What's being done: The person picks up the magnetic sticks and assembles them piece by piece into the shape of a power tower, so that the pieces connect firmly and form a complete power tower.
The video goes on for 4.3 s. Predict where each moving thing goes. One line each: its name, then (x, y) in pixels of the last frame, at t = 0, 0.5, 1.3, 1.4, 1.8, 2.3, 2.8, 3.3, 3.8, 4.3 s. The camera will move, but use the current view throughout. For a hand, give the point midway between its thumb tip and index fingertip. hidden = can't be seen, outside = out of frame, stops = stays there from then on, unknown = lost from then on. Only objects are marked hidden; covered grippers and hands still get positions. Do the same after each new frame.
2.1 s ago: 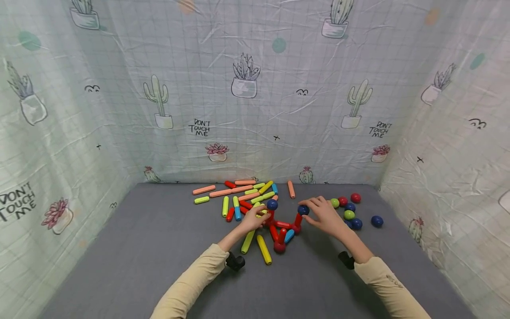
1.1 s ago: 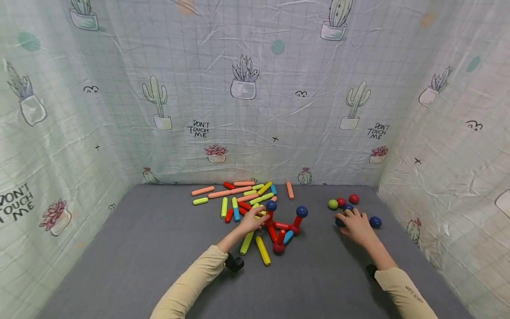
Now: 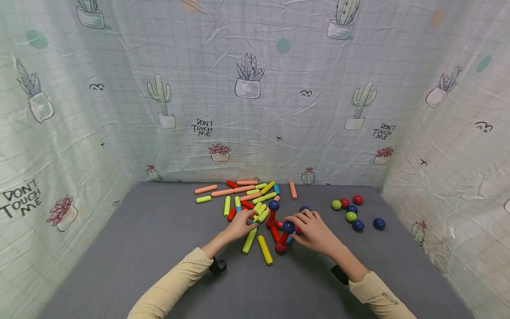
dark blue magnetic ball: (288, 227) (289, 228) (288, 227) (287, 227) (287, 227) (288, 227) (290, 228) (290, 227) (278, 217) (272, 212)
long lime magnetic stick: (249, 242) (249, 242) (273, 234) (274, 233) (277, 234) (278, 229) (278, 225) (278, 225) (284, 211) (283, 212)
left hand: (257, 221) (253, 237) (269, 230) (271, 229) (275, 226) (274, 227) (269, 255) (280, 256) (266, 241) (262, 246)
right hand: (287, 230) (287, 231) (285, 230) (284, 230) (284, 230) (286, 230) (302, 215) (301, 227) (302, 240) (296, 228)

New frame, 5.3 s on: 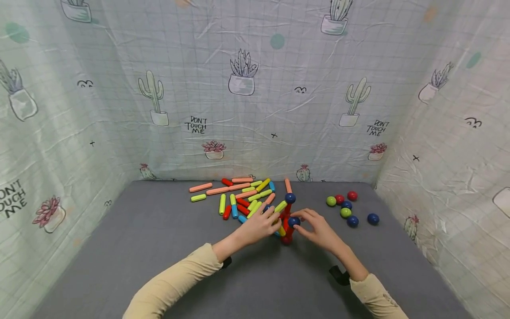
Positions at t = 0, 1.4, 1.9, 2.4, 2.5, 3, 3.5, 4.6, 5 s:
dark blue magnetic ball: hidden (263, 206) (264, 207) (277, 200) stops
long lime magnetic stick: (280, 207) (278, 208) (278, 209) (291, 215) stops
long yellow magnetic stick: (280, 229) (276, 223) (275, 223) (277, 217) (277, 211) (275, 209) (275, 209) hidden hidden
long lime magnetic stick: (254, 210) (254, 210) (254, 210) (254, 210) (254, 210) (254, 210) (255, 208) (284, 212) (288, 227)
left hand: (276, 223) (270, 209) (256, 222) (265, 214) (265, 210) (258, 205) (254, 213) (276, 212) (283, 225)
right hand: (291, 224) (290, 222) (295, 207) (299, 224) (298, 228) (299, 226) (295, 221) stops

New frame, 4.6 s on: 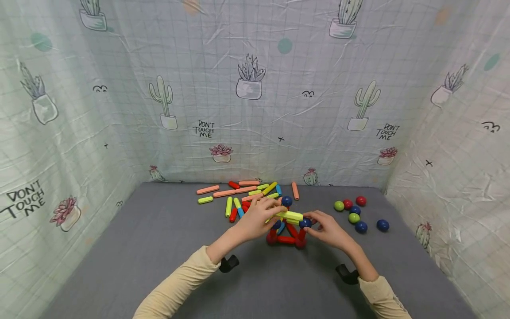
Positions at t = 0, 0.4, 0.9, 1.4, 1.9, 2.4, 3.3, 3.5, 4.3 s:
long lime magnetic stick: (290, 215) (294, 231) (291, 235) (289, 233) stops
red magnetic stick: (233, 214) (233, 214) (233, 214) (233, 214) (233, 214) (250, 215) (286, 215) (289, 222) (287, 223)
left hand: (282, 215) (290, 229) (288, 231) (271, 225) (256, 228) (234, 215) (283, 219) (288, 224) (263, 215)
right hand: (301, 225) (302, 224) (303, 224) (305, 229) (302, 237) (305, 223) stops

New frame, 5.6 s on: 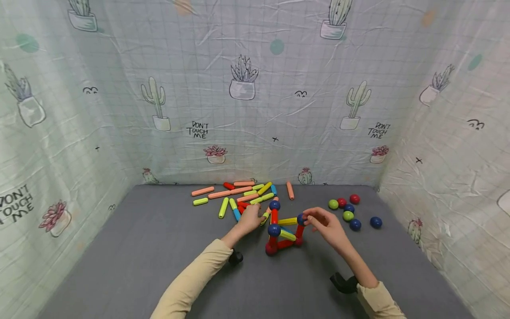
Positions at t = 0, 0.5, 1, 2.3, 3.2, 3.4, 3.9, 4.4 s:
dark blue magnetic ball: (302, 219) (302, 219) (302, 219) (302, 220) (301, 224) (301, 224) (284, 235) (267, 230)
long yellow magnetic stick: (288, 222) (288, 221) (288, 222) hidden hidden hidden (289, 231) (279, 235)
long lime magnetic stick: (288, 235) (287, 235) (288, 235) (289, 237) (286, 237) (286, 237) (273, 234) hidden
red magnetic stick: (274, 217) (274, 217) (274, 217) (273, 212) (274, 216) (274, 217) (280, 212) (285, 213)
lime magnetic stick: (265, 215) (262, 219) (258, 204) (288, 225) (287, 226) (286, 226) (275, 223) (270, 217)
left hand: (262, 215) (261, 223) (256, 207) (290, 226) (259, 226) (256, 241) (250, 226) (254, 213)
right hand: (303, 217) (299, 215) (298, 217) (297, 220) (303, 223) (299, 225) (291, 239) (277, 240)

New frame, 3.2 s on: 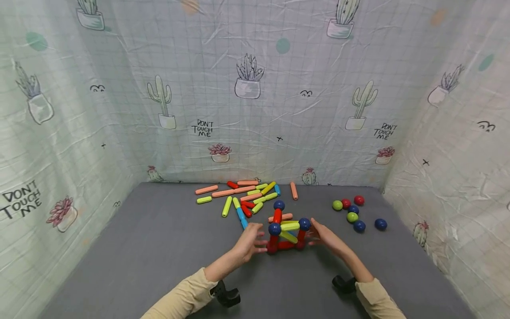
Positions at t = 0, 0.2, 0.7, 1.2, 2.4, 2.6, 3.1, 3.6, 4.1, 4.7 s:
dark blue magnetic ball: (304, 224) (305, 224) (288, 235) (271, 230) (270, 230) (270, 230) (270, 230) hidden hidden (269, 229)
long yellow magnetic stick: hidden hidden (292, 231) (283, 235) stops
long lime magnetic stick: (289, 237) (289, 237) (277, 234) hidden hidden hidden hidden hidden hidden hidden
red magnetic stick: (277, 216) (278, 216) (284, 212) (289, 213) stops
lime magnetic stick: (290, 226) (290, 226) (278, 223) (273, 217) (274, 216) (274, 216) (274, 216) (275, 212) (274, 214) (273, 216)
red magnetic stick: (246, 211) (246, 211) (246, 211) (246, 211) (247, 217) (247, 217) (267, 208) (288, 227) (290, 225) (284, 226)
left hand: (262, 226) (260, 240) (254, 226) (258, 212) (248, 215) (249, 214) (269, 210) (289, 229) (287, 229) (273, 230)
right hand: (306, 223) (303, 225) (294, 239) (281, 239) (300, 220) (301, 221) (300, 220) (301, 220) (299, 222) (296, 223)

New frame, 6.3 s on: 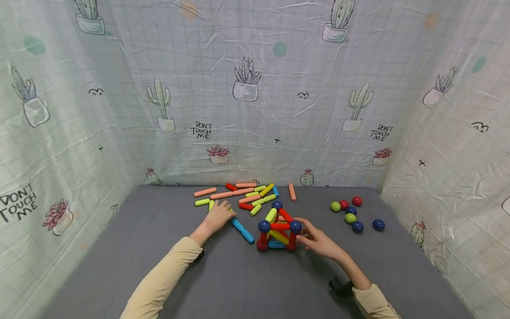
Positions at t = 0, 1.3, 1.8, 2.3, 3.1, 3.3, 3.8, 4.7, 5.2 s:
short lime magnetic stick: (231, 211) (277, 195) stops
short lime magnetic stick: (202, 202) (202, 202) (203, 203) (204, 203) (223, 200) (229, 199) (261, 213) (266, 215) (266, 215)
left hand: (233, 214) (274, 189) (214, 201) (204, 207) (211, 201) (231, 201) (262, 210) (243, 229) (240, 232)

